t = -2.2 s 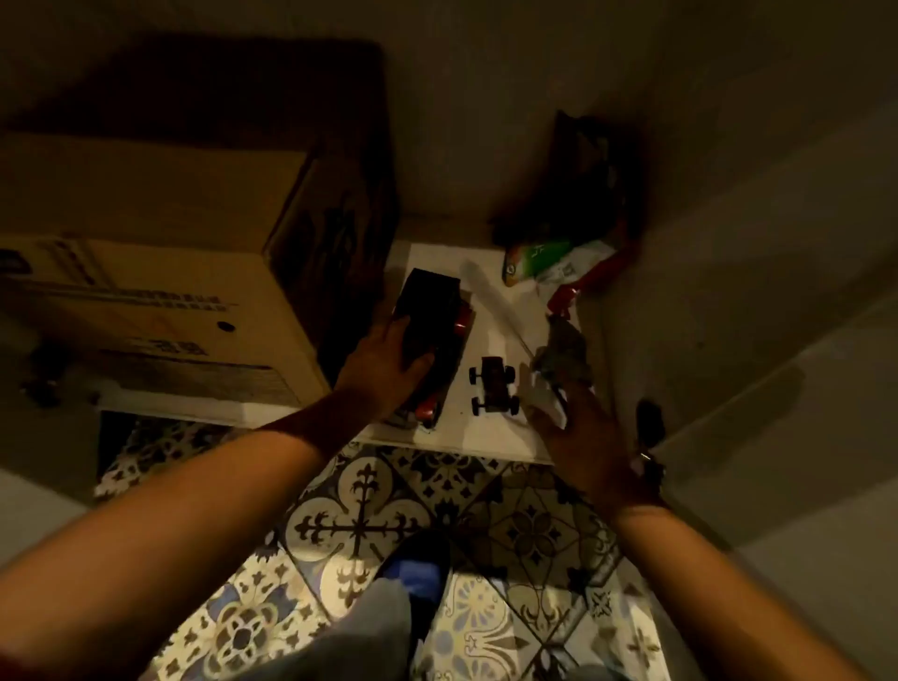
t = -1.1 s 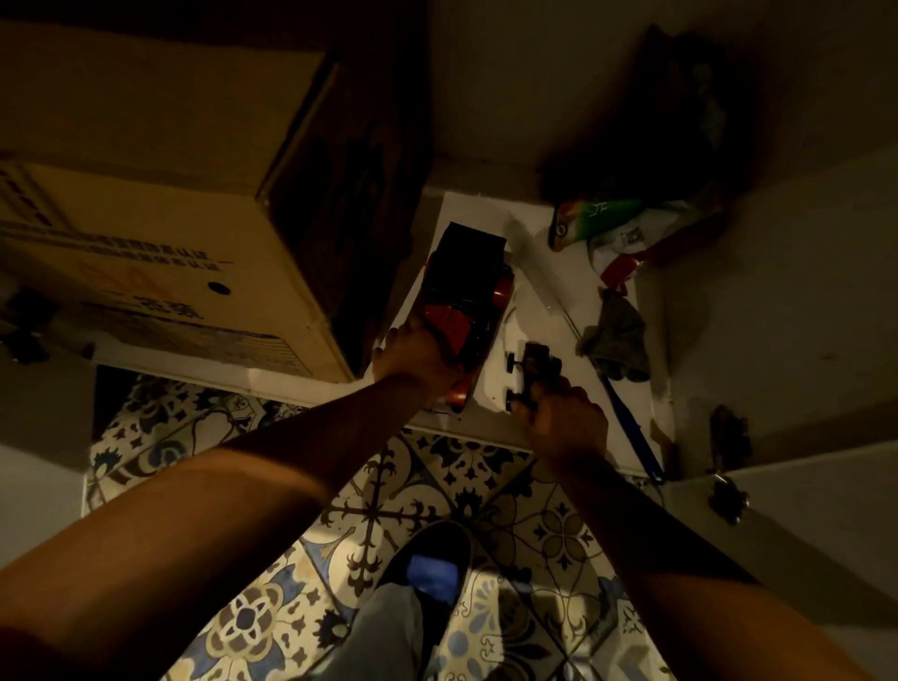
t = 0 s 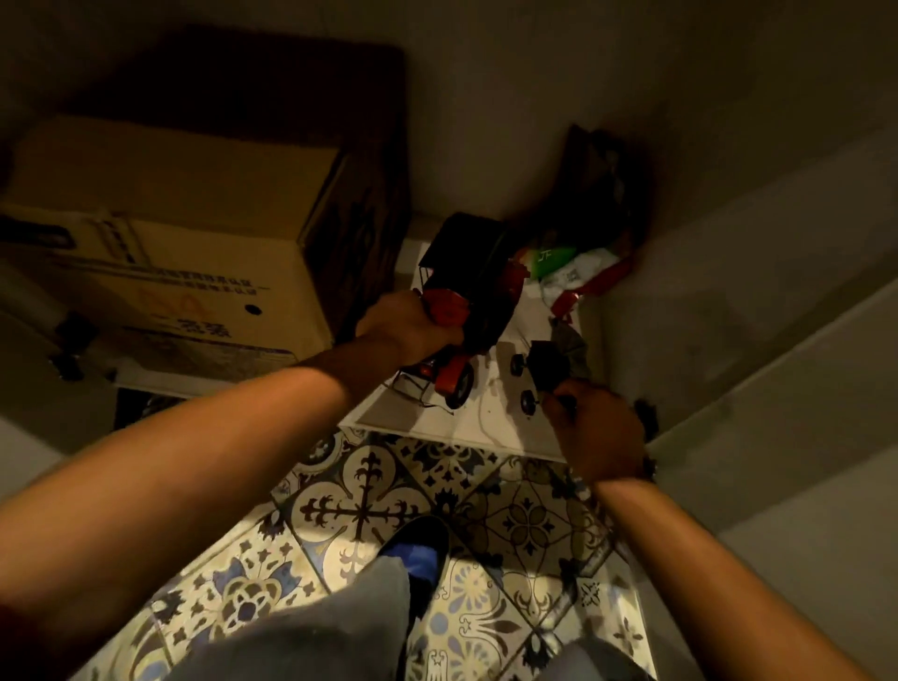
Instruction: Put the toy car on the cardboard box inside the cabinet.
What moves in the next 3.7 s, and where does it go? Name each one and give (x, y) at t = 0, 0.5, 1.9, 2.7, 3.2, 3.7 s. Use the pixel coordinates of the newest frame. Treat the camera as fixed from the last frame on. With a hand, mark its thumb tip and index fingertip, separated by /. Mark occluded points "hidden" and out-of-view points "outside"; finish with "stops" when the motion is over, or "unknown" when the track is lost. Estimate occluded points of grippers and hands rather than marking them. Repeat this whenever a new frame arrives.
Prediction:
large red and black toy car: (456, 298) (409, 209) (20, 63) (30, 74) outside outside
small dark toy car: (547, 372) (574, 332) (185, 151) (184, 155) (203, 161) (203, 161)
left hand: (465, 333)/(436, 328) (423, 263)/(384, 244) (57, 106)/(18, 93) (63, 77)/(41, 58) outside (201, 168)/(131, 19)
right hand: (549, 394)/(550, 399) (569, 343)/(570, 359) (156, 145)/(217, 169) (187, 182)/(192, 152) (285, 183)/(281, 109) (494, 228)/(523, 151)

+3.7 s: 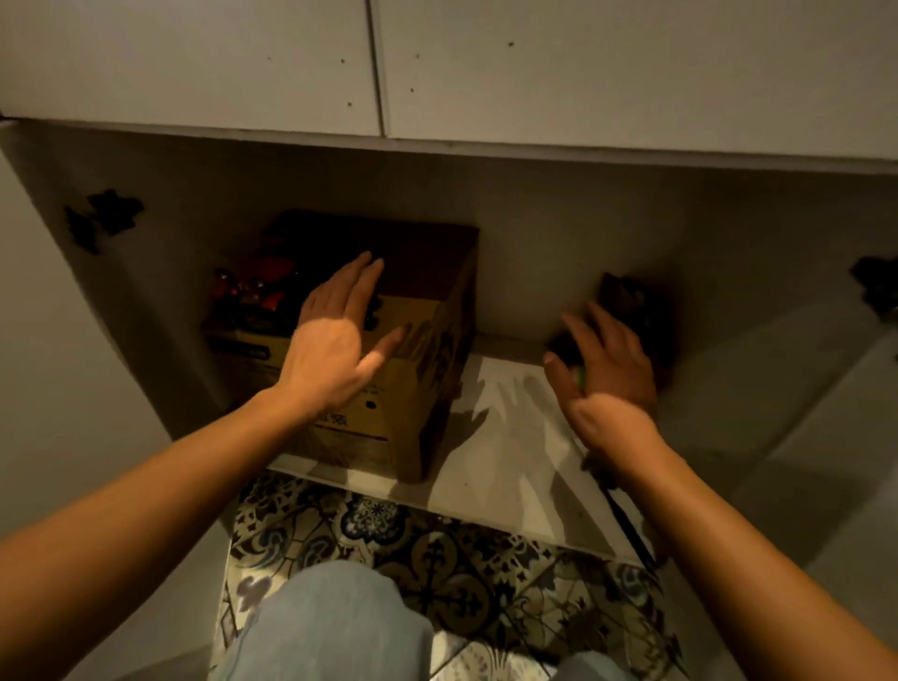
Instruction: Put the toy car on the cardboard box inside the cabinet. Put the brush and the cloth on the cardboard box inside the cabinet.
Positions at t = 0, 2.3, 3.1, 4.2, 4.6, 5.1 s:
blue-handled sponge brush: (603, 489) (573, 503) (538, 460) (460, 396) (431, 361) (370, 349)
gray cloth: hidden (610, 462) (606, 500) (597, 426) (604, 398) (537, 362)
left hand: (399, 328)/(377, 263) (567, 447)/(569, 430) (521, 420)/(523, 417) (506, 361)/(530, 359) (488, 343)/(504, 316) (403, 301)/(407, 300)
right hand: (550, 359)/(567, 315) (605, 489)/(614, 491) (610, 526)/(618, 516) (616, 444)/(617, 434) (617, 426)/(620, 416) (537, 375)/(544, 374)

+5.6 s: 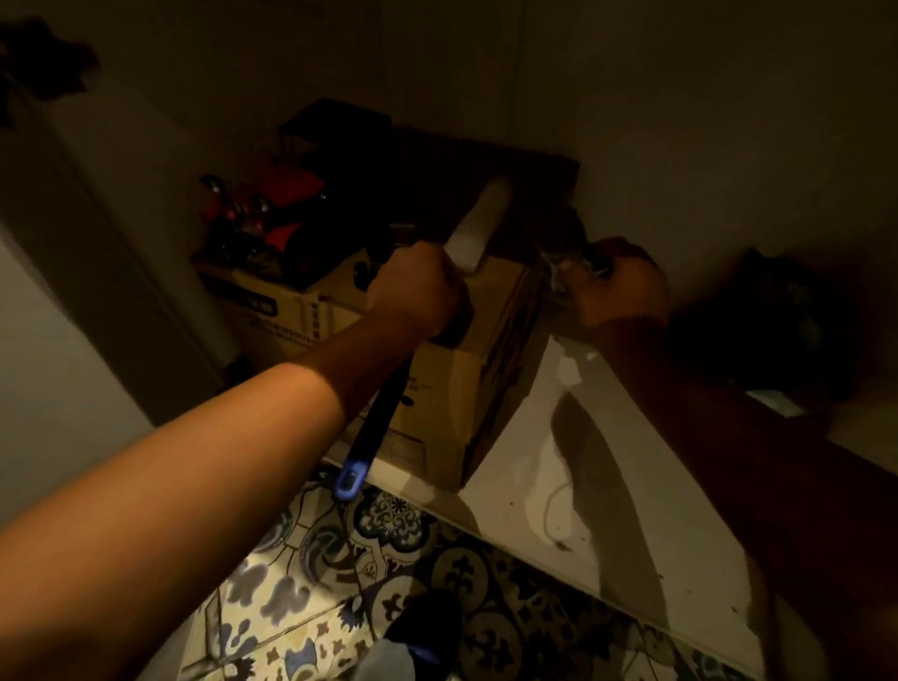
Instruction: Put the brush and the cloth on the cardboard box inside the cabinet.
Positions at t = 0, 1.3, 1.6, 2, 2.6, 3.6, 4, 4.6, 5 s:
blue-handled sponge brush: (417, 330) (424, 332) (418, 319) (431, 269) (433, 260) (427, 251) (443, 227) stops
gray cloth: (561, 246) (548, 292) (557, 310) (547, 302) (525, 250) (471, 270) stops
left hand: (446, 277)/(446, 271) (412, 394)/(401, 382) (399, 392)/(409, 390) (419, 284)/(417, 293) (410, 294)/(407, 285) (391, 291)/(387, 279) (422, 276)/(420, 212) (496, 358)/(496, 234) (452, 426)/(451, 338)
right hand: (565, 264)/(586, 258) (559, 310)/(574, 304) (573, 328)/(586, 314) (563, 320)/(575, 305) (542, 259)/(554, 244) (497, 280)/(503, 226) (617, 255)/(618, 210) outside (642, 508)/(691, 412)

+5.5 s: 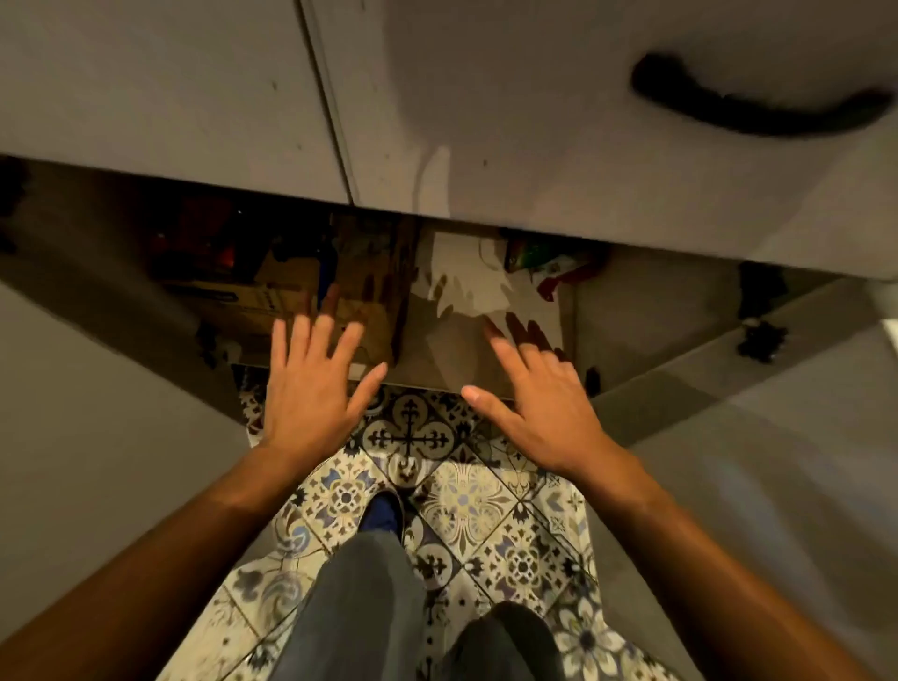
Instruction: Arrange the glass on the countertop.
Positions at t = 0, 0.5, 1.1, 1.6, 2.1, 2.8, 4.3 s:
left hand: (376, 363)/(348, 328) (240, 299)/(228, 126) unknown
right hand: (472, 387)/(492, 335) (704, 367)/(650, 116) unknown

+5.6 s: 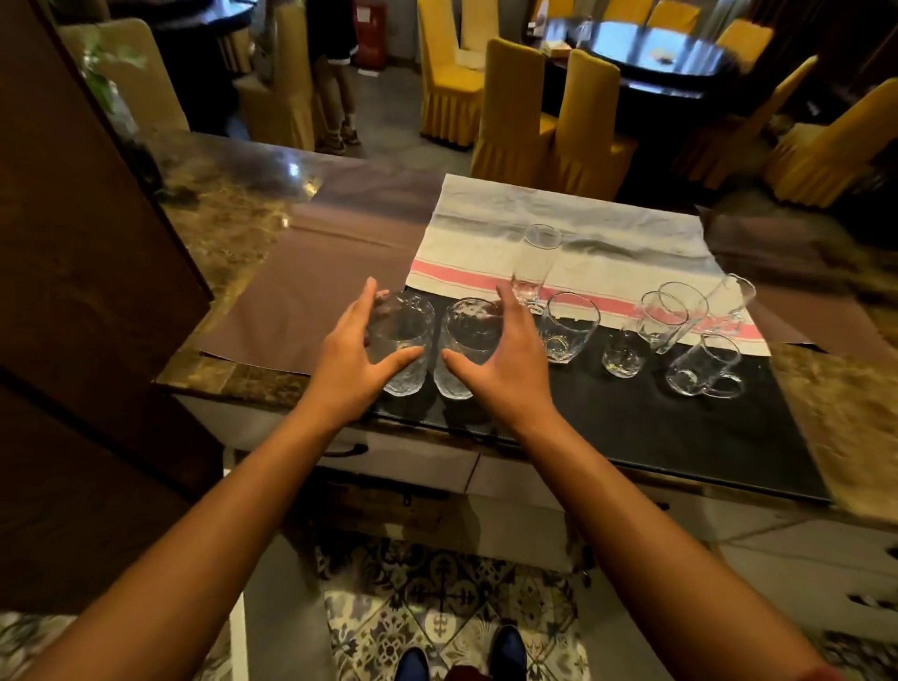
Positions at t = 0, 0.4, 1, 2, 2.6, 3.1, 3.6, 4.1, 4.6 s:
large textured glass tumbler: (401, 341) (401, 341) (406, 340) (485, 354) stops
tall slim glass: (535, 263) (535, 263) (535, 263) (535, 263) (536, 267) (533, 247) (562, 252) (555, 349) (534, 365)
slim glass with yellowish base: (643, 336) (643, 336) (643, 336) (643, 336) (638, 334) (632, 334) (654, 325) (607, 369) (584, 378)
left hand: (421, 353)/(372, 278) (417, 349)/(383, 282) (421, 348)/(383, 282) (561, 235)/(546, 192) (563, 264)/(555, 221) (555, 243)/(552, 204) (590, 253)/(590, 194) (583, 360)/(594, 305) (563, 382)/(571, 328)
right hand: (440, 348)/(498, 279) (433, 347)/(481, 296) (439, 357)/(489, 287) (681, 310)/(699, 272) (636, 326)/(667, 275) (633, 327)/(669, 283) (649, 321)/(684, 276) (606, 374)/(628, 317) (580, 388)/(597, 327)

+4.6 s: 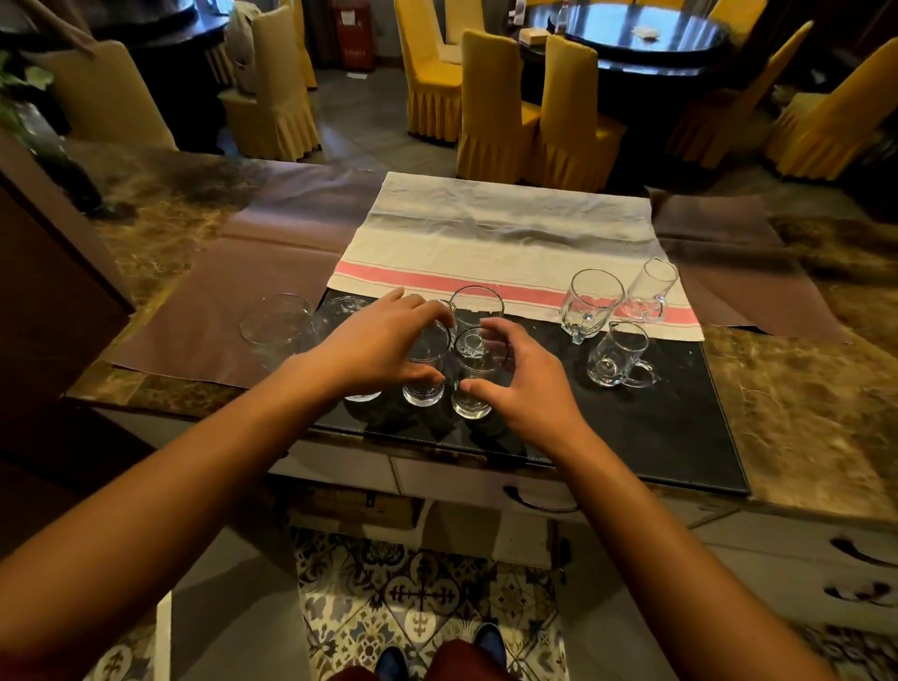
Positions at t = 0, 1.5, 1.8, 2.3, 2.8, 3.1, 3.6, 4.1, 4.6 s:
wide faceted glass mug: (477, 315) (477, 315) (477, 315) (477, 318) (495, 311) (512, 285) (537, 283) (533, 341) (526, 371)
wide faceted glass mug: (591, 303) (591, 303) (591, 303) (590, 302) (590, 302) (590, 302) (597, 287) (586, 344) (576, 370)
left hand: (443, 379)/(454, 323) (439, 297)/(430, 285) (443, 288)/(453, 260) (445, 312)/(461, 313) (478, 318)/(479, 308) (502, 291)/(496, 285) (546, 292)/(527, 281) (553, 350)/(532, 335) (543, 385)/(517, 366)
right hand: (458, 384)/(479, 320) (488, 343)/(512, 291) (573, 300)/(579, 279) (591, 304)/(593, 299) (593, 304)/(596, 308) (590, 299)/(597, 306) (607, 292)/(610, 293) (595, 361)/(601, 353) (585, 391)/(591, 383)

